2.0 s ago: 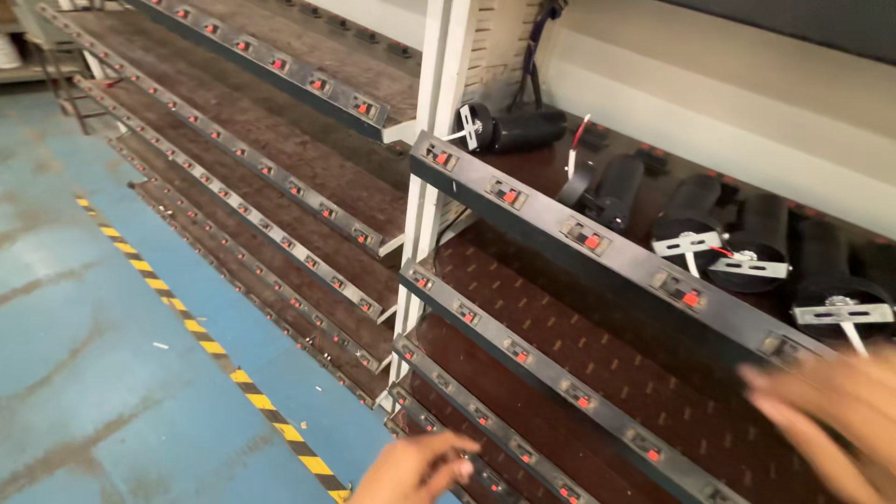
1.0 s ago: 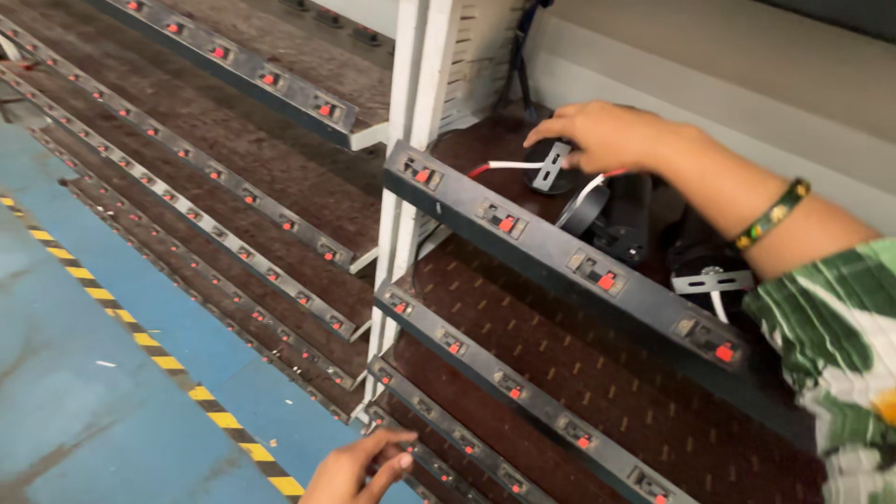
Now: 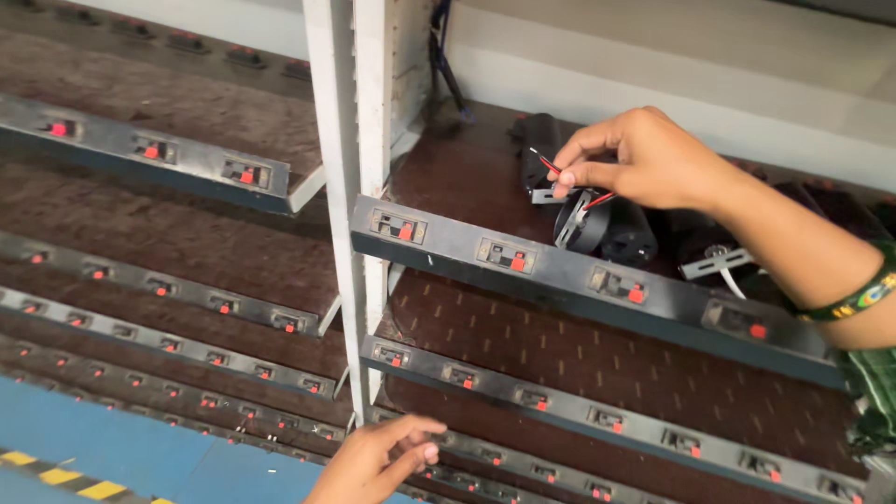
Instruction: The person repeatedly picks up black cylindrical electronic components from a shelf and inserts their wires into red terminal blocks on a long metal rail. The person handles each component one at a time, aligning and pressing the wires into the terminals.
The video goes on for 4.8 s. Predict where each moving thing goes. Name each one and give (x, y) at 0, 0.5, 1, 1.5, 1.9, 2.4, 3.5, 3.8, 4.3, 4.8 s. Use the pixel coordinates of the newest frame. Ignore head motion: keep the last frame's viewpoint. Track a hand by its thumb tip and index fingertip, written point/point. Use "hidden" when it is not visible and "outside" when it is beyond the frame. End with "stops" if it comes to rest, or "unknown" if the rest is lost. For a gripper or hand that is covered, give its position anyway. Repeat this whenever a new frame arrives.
black cylindrical light fixture with wires: (546, 158) (513, 162) (504, 170) (494, 197) (492, 196) (485, 192) (487, 189) (530, 208) (540, 177) (555, 185)
black cylindrical light fixture with wires: (610, 230) (610, 230) (610, 230) (610, 230) (610, 230) (610, 230) (610, 230) (610, 230) (625, 188) (673, 224)
left hand: (427, 451)/(439, 427) (499, 249)/(491, 224) (543, 232)/(533, 227) (514, 326)/(521, 281) (500, 311)/(524, 273) (497, 318)/(504, 271) (464, 260)/(472, 211) (480, 192)/(503, 173) (506, 176)/(527, 130) (560, 257)/(558, 220)
right hand: (566, 177)/(556, 176) (567, 211)/(562, 204) (570, 221)/(572, 220) (549, 269)/(559, 266) (544, 264)/(556, 263) (544, 265)/(548, 257) (582, 268)/(606, 221) (682, 257)/(691, 234) (588, 249)/(581, 222) (784, 216)/(788, 211)

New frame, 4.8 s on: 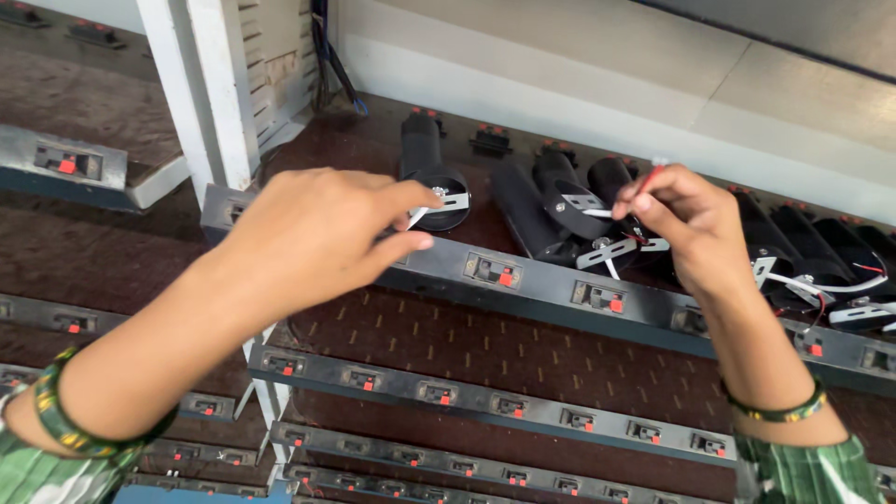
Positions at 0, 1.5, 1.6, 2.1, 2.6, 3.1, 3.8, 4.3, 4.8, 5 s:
black cylindrical light fixture with wires: (546, 210) (517, 203) (500, 206) (490, 201) stops
left hand: (423, 242)/(423, 206) (482, 339)/(475, 281) (481, 338)/(476, 278) (483, 330)/(485, 276) (477, 327)/(488, 279) (475, 325)/(485, 278) (475, 327)/(484, 277) (472, 327)/(476, 274) (483, 333)/(484, 284) (488, 336)/(491, 286)
right hand: (631, 198)/(634, 194) (520, 259)/(526, 252) (509, 274)/(515, 263) (520, 272)/(528, 260) (516, 273)/(528, 262) (503, 264)/(502, 248) (509, 272)/(507, 255) (535, 273)/(522, 261) (528, 280)/(534, 269) (534, 281)/(536, 266)

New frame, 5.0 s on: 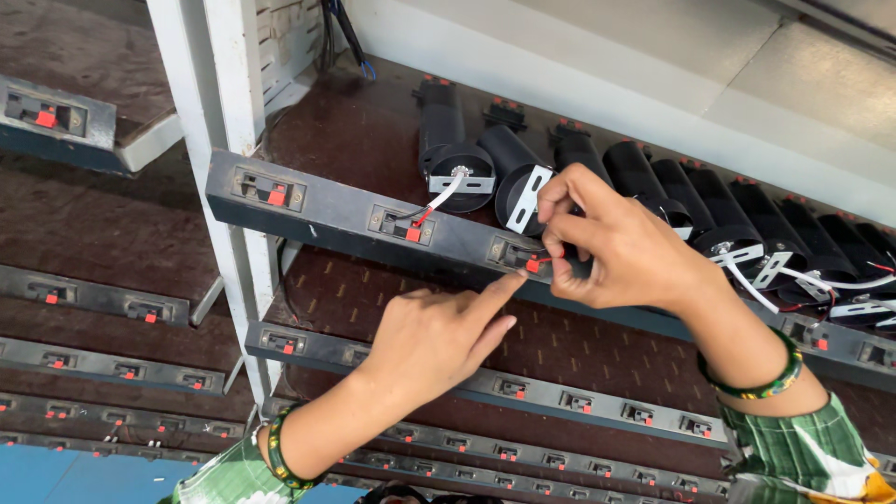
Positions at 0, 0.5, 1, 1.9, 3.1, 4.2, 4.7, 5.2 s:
black cylindrical light fixture with wires: (518, 179) (516, 179) (517, 178) (519, 177) (568, 200) stops
black cylindrical light fixture with wires: (577, 151) (577, 151) (577, 151) (577, 151) (577, 151) (656, 193) (677, 174) (710, 240)
left hand: (508, 321)/(515, 271) (504, 313)/(528, 267) (505, 312)/(528, 269) (503, 317)/(528, 275) (605, 251)/(588, 231) (600, 145)/(595, 143) (614, 125)/(599, 125) (645, 345)/(628, 312)
right hand: (558, 268)/(562, 252) (558, 262)/(571, 248) (558, 266)/(573, 254) (547, 274)/(571, 265) (634, 230)/(633, 217) (640, 251)/(610, 246) (672, 228)/(667, 212) (659, 272)/(650, 256)

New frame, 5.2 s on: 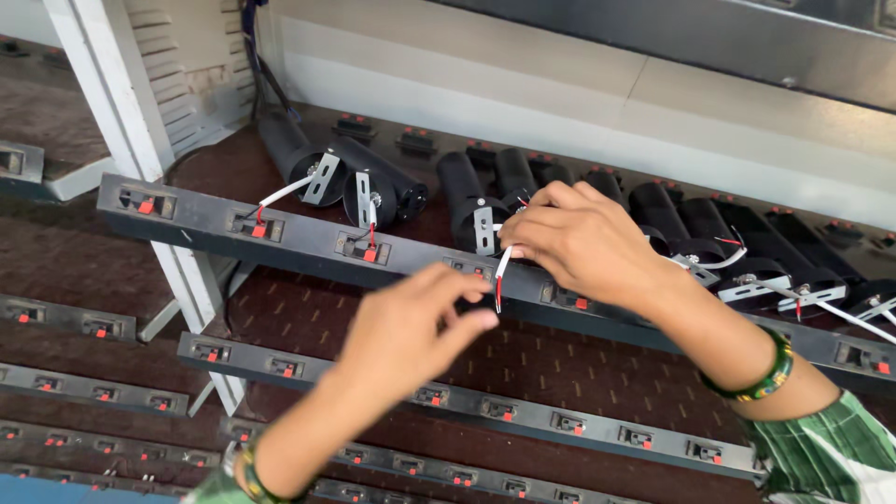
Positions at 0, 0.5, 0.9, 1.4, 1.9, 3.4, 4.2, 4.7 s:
black cylindrical light fixture with wires: (472, 203) (474, 201) (480, 204) (479, 207) (476, 199) (472, 200) (450, 197) (437, 197)
left hand: (489, 321)/(479, 292) (483, 268)/(484, 255) (478, 272)/(482, 262) (459, 310)/(456, 296) (476, 331)/(480, 279) (458, 326)/(465, 282) (447, 330)/(469, 286) (452, 332)/(459, 283)
right hand: (515, 256)/(509, 243) (503, 278)/(500, 262) (505, 280)/(497, 287) (508, 280)/(519, 267) (508, 281)/(514, 265) (492, 284)/(501, 275) (485, 282)/(491, 279) (490, 294)/(482, 268)

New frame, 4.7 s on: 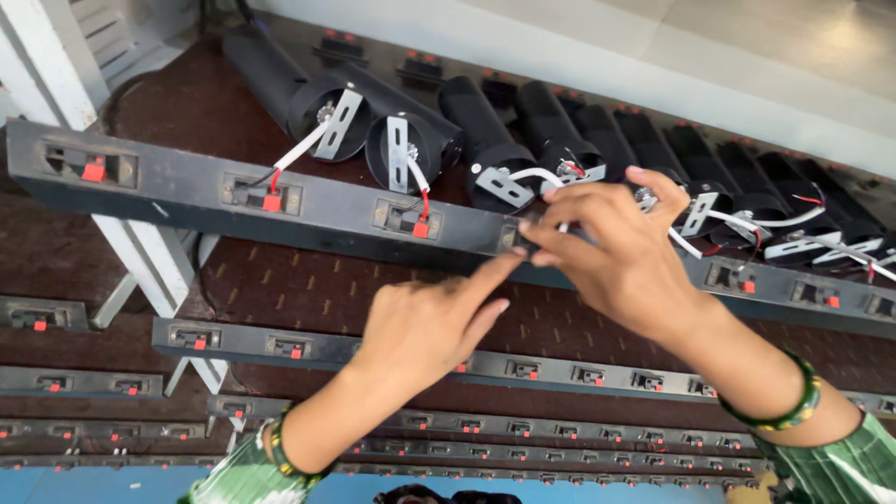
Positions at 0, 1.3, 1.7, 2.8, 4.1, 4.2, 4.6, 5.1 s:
black cylindrical light fixture with wires: (487, 146) (469, 145) stops
black cylindrical light fixture with wires: (559, 136) (551, 154) (564, 151) (564, 151) (594, 177) (591, 175) (598, 175) (600, 174)
left hand: (500, 304)/(510, 250) (606, 307)/(604, 286) (644, 222)/(625, 203) (646, 243)/(699, 146) (624, 316)/(631, 272) (623, 315)/(633, 270) (621, 330)/(634, 278) (620, 342)/(638, 278)
right hand: (547, 261)/(543, 233) (612, 185)/(603, 184) (633, 210)/(627, 202) (676, 200)/(677, 199) (673, 246)/(674, 237) (665, 241)/(669, 232) (674, 254)/(660, 239) (674, 240)/(677, 225)

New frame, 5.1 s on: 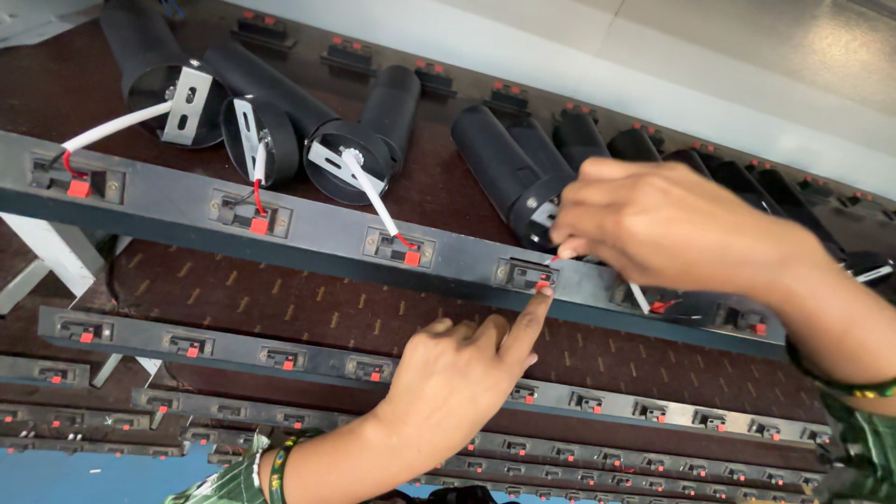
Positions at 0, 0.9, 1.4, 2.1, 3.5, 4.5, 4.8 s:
black cylindrical light fixture with wires: (514, 176) (509, 181) (518, 181) (539, 174) (521, 185) stops
left hand: (522, 363)/(537, 293) (500, 362)/(539, 284) (505, 364)/(536, 288) (513, 364)/(536, 293) (533, 365)/(538, 281) (488, 365)/(520, 285) (489, 362)/(516, 289)
right hand: (573, 253)/(578, 236) (574, 276)/(575, 255) (576, 277)/(575, 266) (576, 286)/(577, 276) (580, 274)/(575, 263) (559, 289)/(549, 270) (558, 286)/(549, 266)

